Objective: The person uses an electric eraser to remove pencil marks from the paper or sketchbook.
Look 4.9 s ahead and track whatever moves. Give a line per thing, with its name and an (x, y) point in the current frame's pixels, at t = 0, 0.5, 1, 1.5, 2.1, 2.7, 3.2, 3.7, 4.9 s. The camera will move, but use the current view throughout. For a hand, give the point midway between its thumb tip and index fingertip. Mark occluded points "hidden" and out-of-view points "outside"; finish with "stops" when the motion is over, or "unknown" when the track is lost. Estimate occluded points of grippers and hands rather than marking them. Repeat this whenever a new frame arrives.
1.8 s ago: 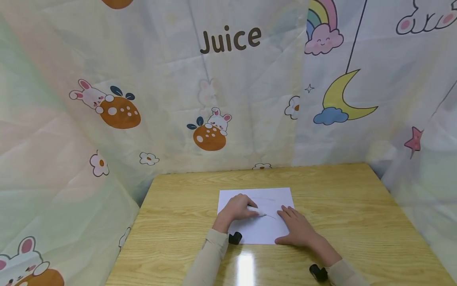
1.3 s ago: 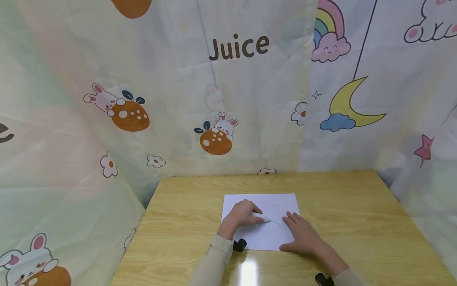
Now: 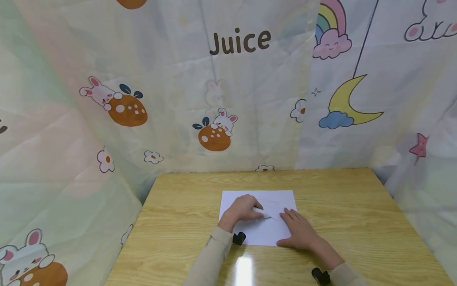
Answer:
white electric eraser: (259, 211) (260, 211) (260, 212) (262, 212) (264, 213) (268, 215) (262, 212) (255, 210) (262, 210)
left hand: (266, 215) (267, 215) (268, 216) (269, 216) (272, 218) (275, 220) (270, 216) (261, 214) (268, 215)

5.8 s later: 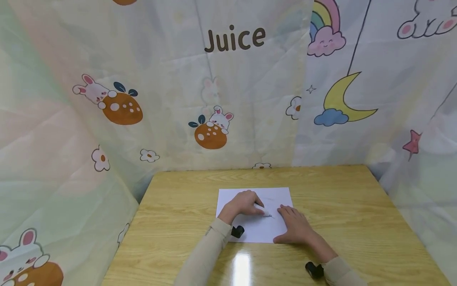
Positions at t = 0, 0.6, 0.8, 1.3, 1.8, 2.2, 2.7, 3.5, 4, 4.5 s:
white electric eraser: (260, 208) (263, 210) (261, 209) (262, 209) (264, 211) (260, 209) (259, 209) (258, 209) (251, 209) (237, 208)
left hand: (267, 213) (270, 214) (268, 214) (269, 214) (270, 215) (267, 213) (265, 213) (265, 213) (258, 211) (243, 212)

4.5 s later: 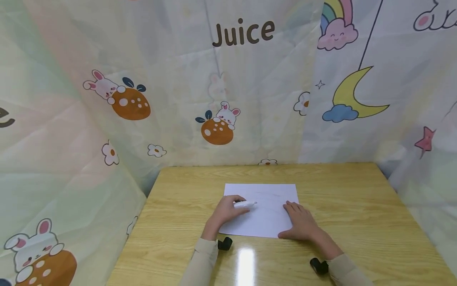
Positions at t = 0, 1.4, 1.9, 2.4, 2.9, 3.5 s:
white electric eraser: (243, 204) (207, 201) (195, 199) (187, 198) stops
left hand: (250, 208) (210, 204) (198, 201) (189, 204) stops

